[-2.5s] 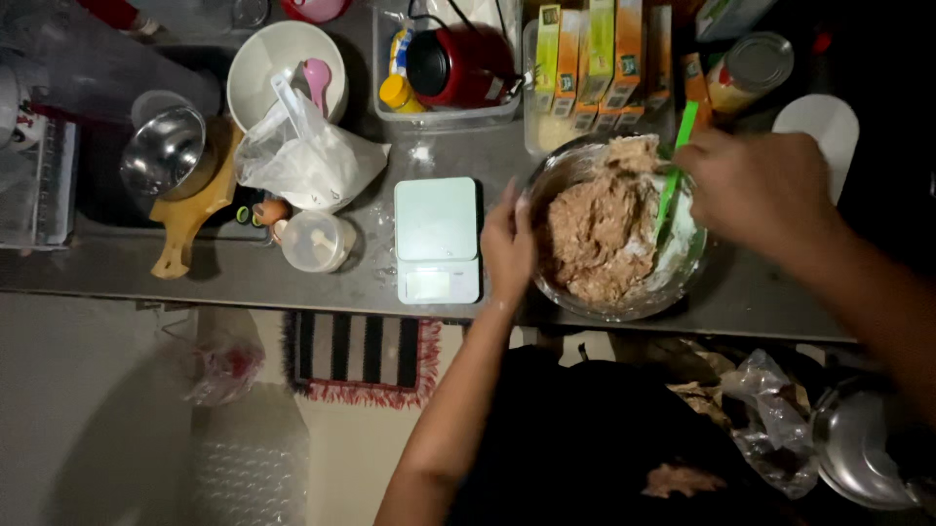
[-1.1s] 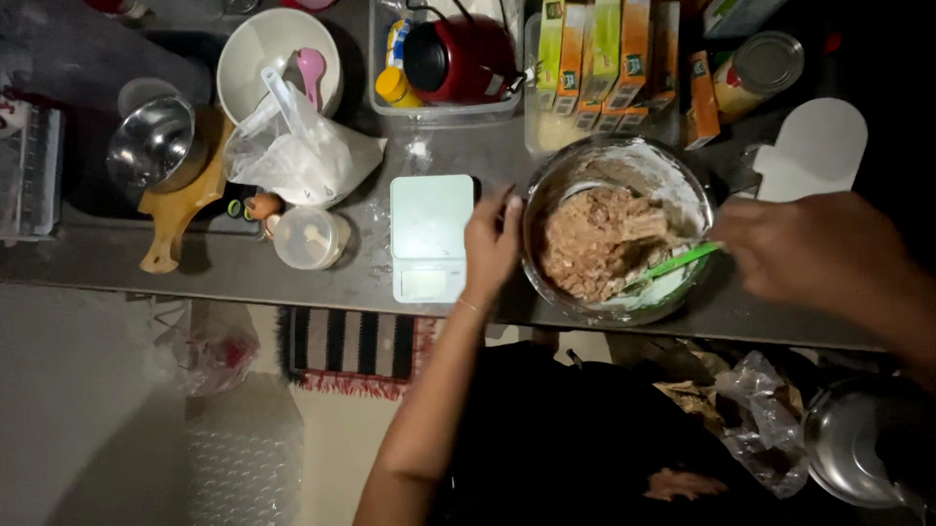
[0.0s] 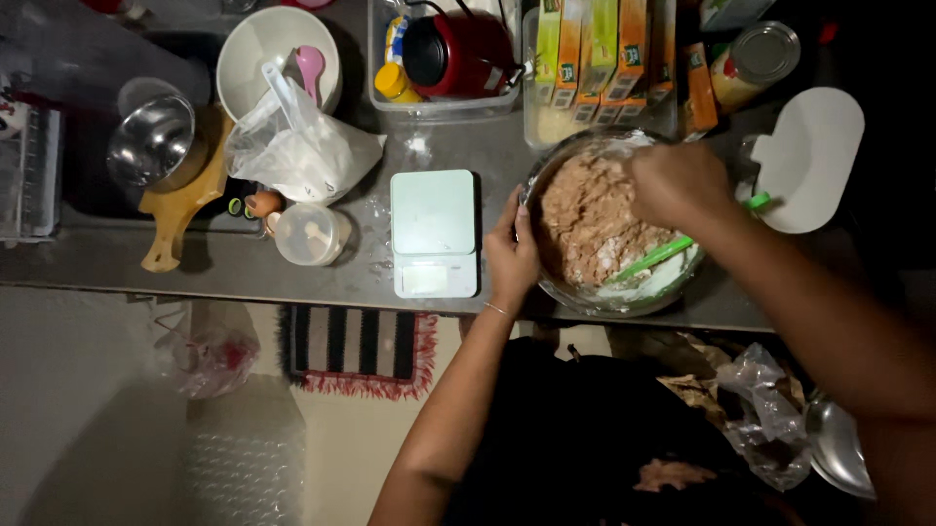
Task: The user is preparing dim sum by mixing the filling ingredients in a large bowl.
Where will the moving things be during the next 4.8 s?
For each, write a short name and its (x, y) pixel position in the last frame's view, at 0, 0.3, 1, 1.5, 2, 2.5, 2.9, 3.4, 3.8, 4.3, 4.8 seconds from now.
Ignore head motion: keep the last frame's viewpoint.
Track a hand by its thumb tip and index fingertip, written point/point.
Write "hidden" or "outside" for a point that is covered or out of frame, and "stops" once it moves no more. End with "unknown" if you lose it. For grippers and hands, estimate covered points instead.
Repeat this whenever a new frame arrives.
green spatula: (676, 245) (676, 245) (676, 245) (659, 254) (696, 202) (614, 137) (643, 141) stops
metal spoon: (627, 206) (616, 203) (628, 203) (677, 212) (677, 212) (677, 212) (654, 210) (655, 213) (663, 192) (679, 223) (652, 289)
left hand: (520, 212)/(521, 188) (522, 196)/(526, 175) (530, 189)/(533, 169) (529, 188)/(533, 168) (529, 188)/(532, 168) (529, 186)/(535, 166) (530, 185)/(533, 166) (525, 195)/(526, 176) stops
right hand: (635, 212)/(651, 195) (632, 208)/(636, 208) (677, 209)/(668, 211) (717, 248)/(691, 243) (767, 200)/(749, 178) (649, 128)/(609, 116) (698, 204)/(693, 210) (724, 213)/(713, 221) (738, 212)/(715, 195) (740, 262)/(715, 244) (687, 304)/(657, 310)

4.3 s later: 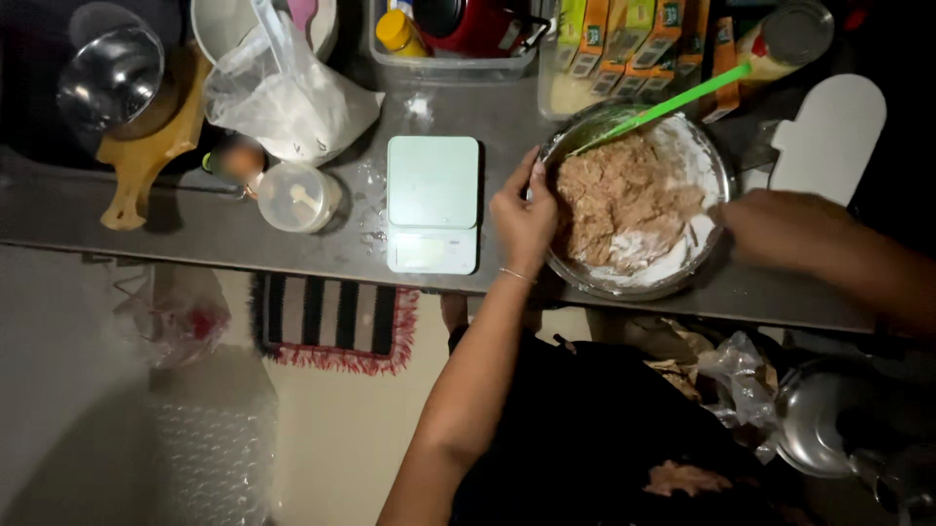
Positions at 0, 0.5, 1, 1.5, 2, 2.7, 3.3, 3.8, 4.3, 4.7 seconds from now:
metal spoon: (702, 209) (667, 277) (629, 242) (704, 207) (718, 198) (674, 219) (692, 208) (679, 240) (747, 194) (683, 248)
right hand: (750, 253)/(723, 233) (691, 293)/(659, 298) (629, 251)/(625, 249) (738, 230)/(674, 221) (743, 207)/(697, 188) (662, 259)/(657, 257) (708, 239)/(689, 225) (699, 270)/(669, 253) (761, 229)/(746, 210) (699, 282)/(679, 259)

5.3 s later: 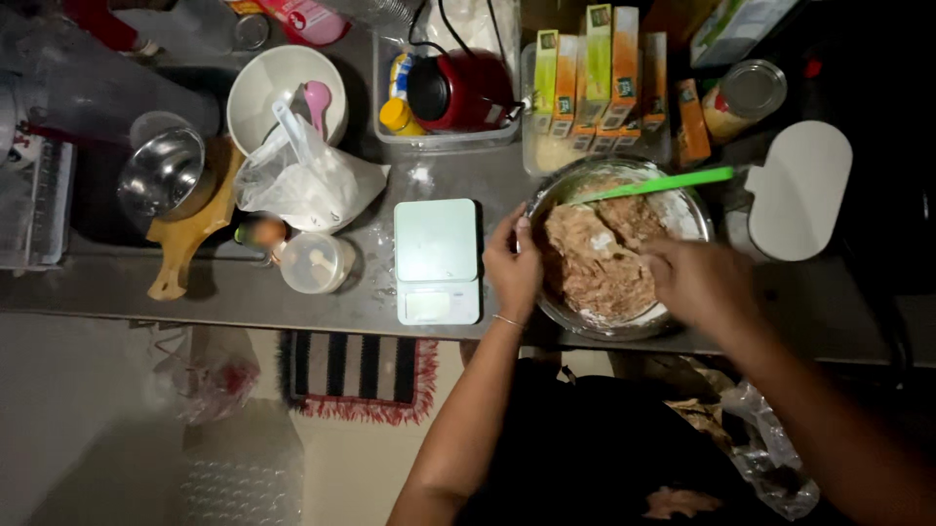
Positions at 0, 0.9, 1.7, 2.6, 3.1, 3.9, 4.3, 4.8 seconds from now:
metal spoon: (629, 251) (619, 263) (671, 263) (650, 307) (624, 247) (645, 267) (651, 296) (635, 292)
right hand: (646, 264)/(640, 255) (659, 280)/(631, 273) (721, 283)/(715, 291) (672, 319)/(682, 340) (643, 245)/(642, 248) (677, 298)/(663, 286) (672, 298)/(663, 305) (656, 297)/(660, 316)

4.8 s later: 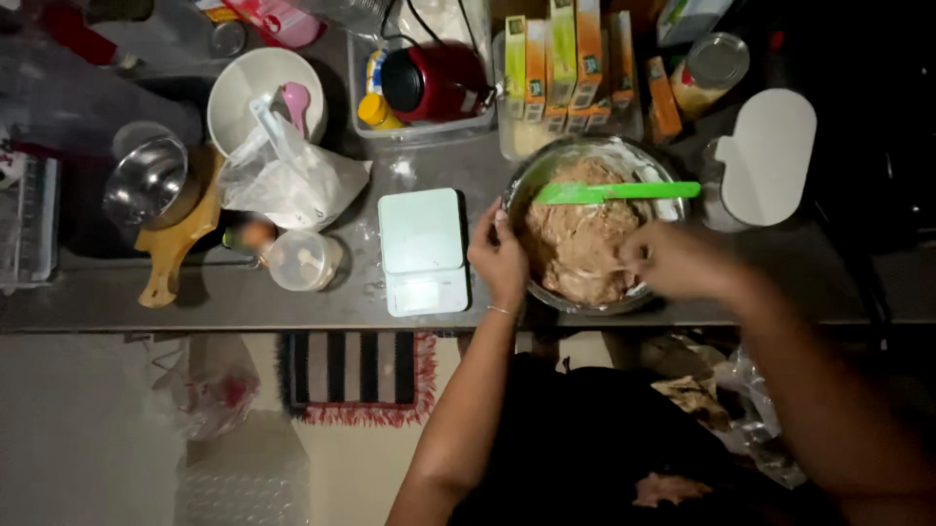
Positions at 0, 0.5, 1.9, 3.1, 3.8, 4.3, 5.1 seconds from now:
metal spoon: (617, 266) (655, 274) (630, 241) (652, 253) (589, 262) (603, 224) (619, 178)
left hand: (498, 217)/(499, 202) (499, 218)/(502, 202) (505, 202)/(511, 202) (497, 208)/(510, 202) (498, 205)/(512, 206) (498, 205)/(509, 208) (521, 194)/(520, 183)
right hand: (638, 269)/(642, 287) (703, 291)/(688, 298) (683, 261)/(655, 248) (689, 286)/(678, 278) (596, 291)/(603, 287) (623, 258)/(632, 268) (650, 185)/(648, 190)

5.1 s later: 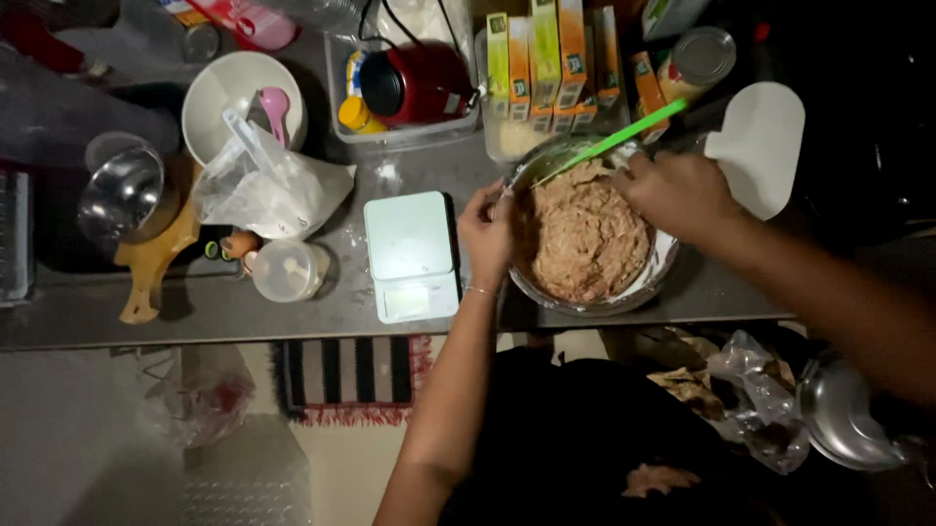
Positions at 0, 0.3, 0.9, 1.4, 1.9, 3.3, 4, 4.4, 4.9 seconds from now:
metal spoon: (607, 174) (653, 209) (618, 293) (597, 237) (635, 219) (575, 274) (615, 239) (602, 265) (584, 255)
left hand: (509, 194)/(506, 182) (508, 192)/(506, 180) (507, 191)/(505, 181) (503, 194)/(508, 178) (502, 195)/(507, 180) (508, 192)/(507, 180) (494, 208)/(505, 181) stops
right hand: (638, 181)/(637, 186) (682, 222)/(685, 221) (637, 299)/(630, 315) (633, 236)/(618, 251) (705, 250)/(681, 237) (601, 309)/(590, 293) (648, 273)/(627, 267) (621, 308)/(602, 294) (591, 302)/(584, 291)

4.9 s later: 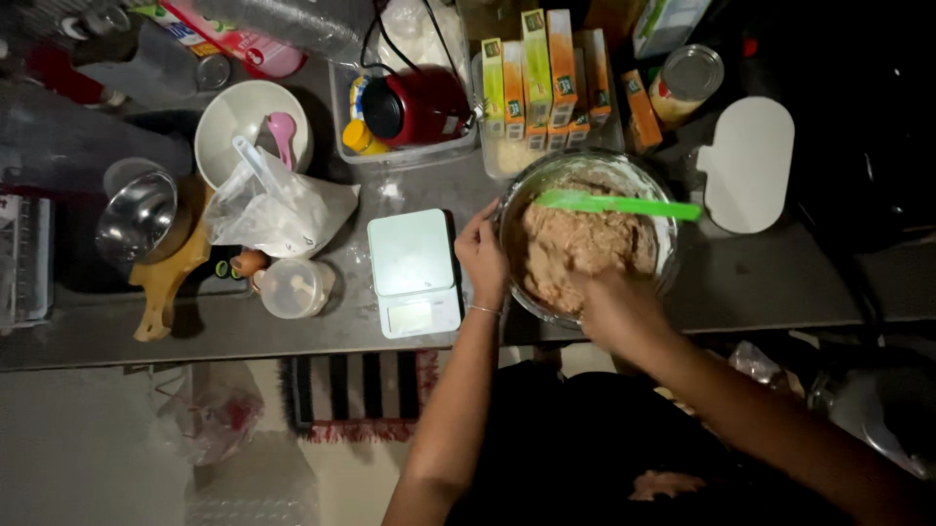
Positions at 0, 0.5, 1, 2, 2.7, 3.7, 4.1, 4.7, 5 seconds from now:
metal spoon: (576, 269) (645, 227) (658, 255) (658, 235) (653, 273) (602, 245) (655, 253) (613, 283) (669, 243)
left hand: (489, 227)/(499, 200) (495, 215)/(501, 201) (500, 214)/(501, 204) (504, 246)/(501, 231) (503, 226)/(500, 211) (501, 227)/(505, 210) (498, 227)/(505, 213) (508, 248)/(501, 230) (508, 247)/(502, 227)
right hand: (585, 315)/(578, 304) (688, 252)/(661, 243) (722, 299)/(670, 264) (696, 248)/(673, 237) (694, 296)/(661, 283) (629, 256)/(646, 261) (679, 270)/(665, 268) (655, 307)/(625, 287) (716, 273)/(699, 259)

